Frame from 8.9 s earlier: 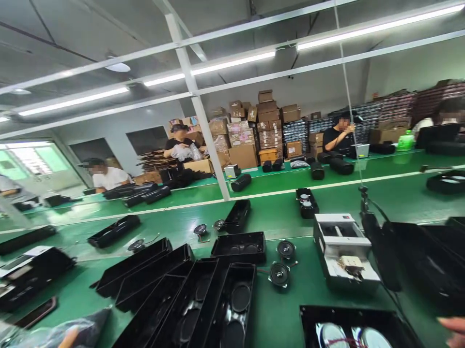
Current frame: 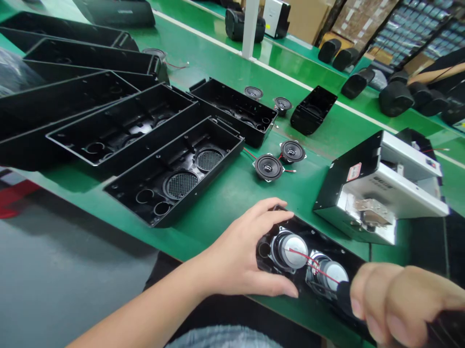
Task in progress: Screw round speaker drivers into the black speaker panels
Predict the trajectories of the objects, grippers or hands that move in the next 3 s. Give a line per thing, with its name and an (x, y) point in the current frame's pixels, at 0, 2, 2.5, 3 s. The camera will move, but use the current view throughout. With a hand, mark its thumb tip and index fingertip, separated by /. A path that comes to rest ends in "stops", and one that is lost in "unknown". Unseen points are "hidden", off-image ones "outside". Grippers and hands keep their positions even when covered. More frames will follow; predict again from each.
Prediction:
left hand: (295, 301)/(297, 216) (283, 264)/(296, 245) (287, 264)/(298, 249) (290, 263)/(300, 246)

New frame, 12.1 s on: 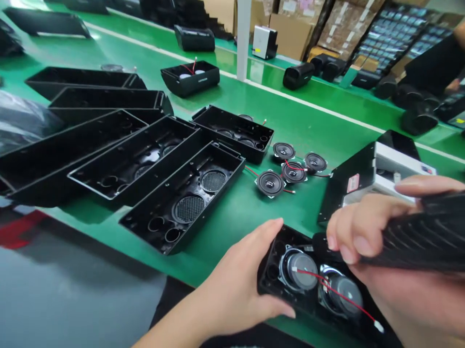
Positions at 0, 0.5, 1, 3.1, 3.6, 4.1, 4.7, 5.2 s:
black speaker panel with two drivers: (327, 288) (319, 285) (329, 288) (313, 287) (314, 286) (314, 286) (315, 287) (318, 281)
left hand: (296, 323)/(282, 224) (299, 327)/(285, 224) (295, 315)/(285, 222) (296, 331)/(284, 225) (299, 332)/(285, 224) (296, 329)/(286, 227) (288, 314)/(284, 226) (270, 278)/(277, 219)

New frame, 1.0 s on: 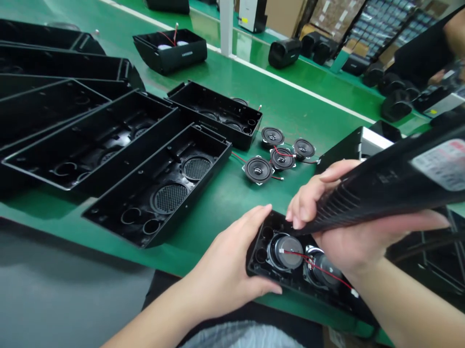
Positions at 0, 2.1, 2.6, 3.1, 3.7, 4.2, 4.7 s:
black speaker panel with two drivers: (312, 266) (298, 266) (299, 266) (299, 265) (300, 266) (302, 260) (313, 265)
left hand: (281, 292)/(272, 208) (282, 307)/(271, 211) (284, 307)/(272, 210) (281, 305)/(273, 212) (274, 293)/(271, 212) (257, 262)/(264, 205) (281, 300)/(275, 198)

